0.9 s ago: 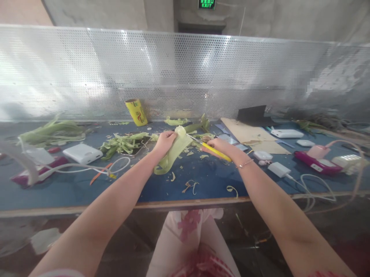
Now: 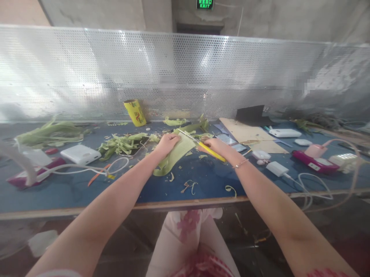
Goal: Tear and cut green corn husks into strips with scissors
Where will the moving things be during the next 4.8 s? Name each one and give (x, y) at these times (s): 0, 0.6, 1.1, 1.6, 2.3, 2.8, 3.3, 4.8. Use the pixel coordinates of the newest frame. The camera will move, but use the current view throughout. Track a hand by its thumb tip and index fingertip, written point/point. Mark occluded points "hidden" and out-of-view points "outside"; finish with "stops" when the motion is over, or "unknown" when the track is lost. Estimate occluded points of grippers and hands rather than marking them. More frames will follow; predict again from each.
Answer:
yellow and red handled scissors: (201, 145) (210, 142) (212, 144) (213, 146) (210, 137) (211, 136) (206, 138) (206, 147)
broad pale green corn husk: (176, 152) (183, 149) (190, 153) (177, 142) (162, 138) (168, 148) (169, 148) (170, 152)
small brown potato: hidden hidden hidden (216, 141) (212, 140) (212, 163) stops
left hand: (181, 138)/(181, 141) (180, 134)/(179, 136) (194, 146)/(194, 145) (172, 131)/(173, 128) (144, 119)/(151, 116) (164, 124)/(164, 127) (175, 138)/(173, 137) (175, 140)/(179, 140)
right hand: (198, 147)/(205, 152) (209, 142)/(212, 142) (195, 142)/(198, 143) (218, 151)/(220, 154) (221, 143)/(219, 138) (214, 139)/(217, 132) (210, 144)/(210, 136) (207, 150)/(207, 147)

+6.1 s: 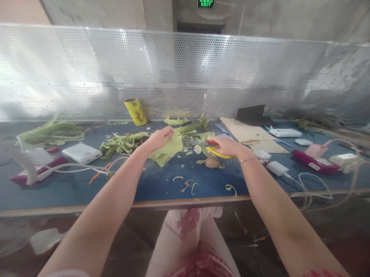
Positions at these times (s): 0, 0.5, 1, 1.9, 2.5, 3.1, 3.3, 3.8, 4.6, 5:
yellow and red handled scissors: (208, 146) (208, 146) (205, 147) (206, 148) (208, 148) (206, 149) (206, 150) (205, 150) (208, 148) (215, 132)
broad pale green corn husk: (168, 149) (168, 149) (169, 150) (170, 151) (168, 150) (169, 150) (169, 150) (170, 151) (168, 150) (177, 142)

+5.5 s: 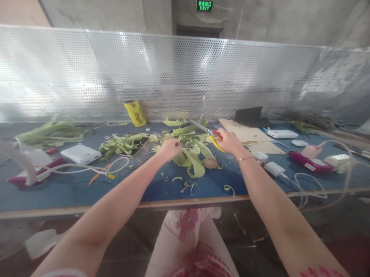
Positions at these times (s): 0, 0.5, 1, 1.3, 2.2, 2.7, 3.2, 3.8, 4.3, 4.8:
yellow and red handled scissors: (212, 135) (209, 138) (208, 139) (207, 140) (196, 136) (204, 140) (205, 143) (206, 147) stops
tapered pale green corn husk: (179, 158) (177, 156) (167, 143) (167, 146) (181, 154) (173, 145) (172, 145) (174, 146) (177, 149) (177, 149)
left hand: (181, 147)/(180, 148) (172, 148)/(167, 140) (169, 131)/(168, 134) (170, 137)/(170, 141) (188, 144)/(187, 145) (176, 136)/(175, 137) (174, 136)/(173, 138) (177, 137)/(177, 139) (179, 140)/(181, 142) (179, 140)/(181, 143)

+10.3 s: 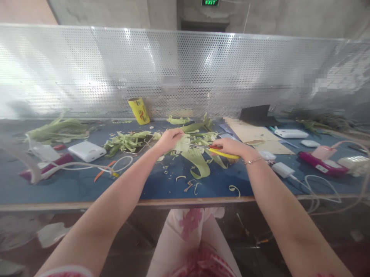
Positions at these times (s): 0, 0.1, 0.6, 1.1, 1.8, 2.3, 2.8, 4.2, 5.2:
yellow and red handled scissors: (211, 148) (211, 148) (210, 148) (210, 148) (210, 149) (210, 150) (211, 149) hidden (204, 154)
tapered pale green corn husk: (181, 145) (181, 145) (178, 142) (179, 141) (180, 142) (181, 143) (181, 143) (177, 138) (188, 152)
left hand: (181, 135)/(182, 137) (181, 135)/(182, 137) (177, 132)/(180, 133) (177, 131)/(179, 132) (179, 133)/(182, 134) (180, 134)/(183, 134) (180, 133)/(183, 134) (179, 133)/(178, 131) (194, 139)/(194, 139)

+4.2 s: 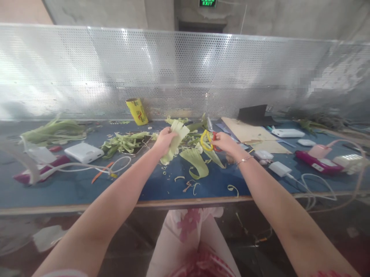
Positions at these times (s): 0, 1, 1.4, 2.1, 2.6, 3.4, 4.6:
tapered pale green corn husk: (175, 138) (187, 152) (186, 152) (185, 152) (188, 150) (190, 154) (191, 154)
left hand: (178, 134)/(176, 132) (192, 140)/(192, 139) (192, 139)/(191, 141) (190, 138)/(188, 143) (188, 136)/(190, 138) (190, 137)/(188, 144) (192, 137)/(191, 144)

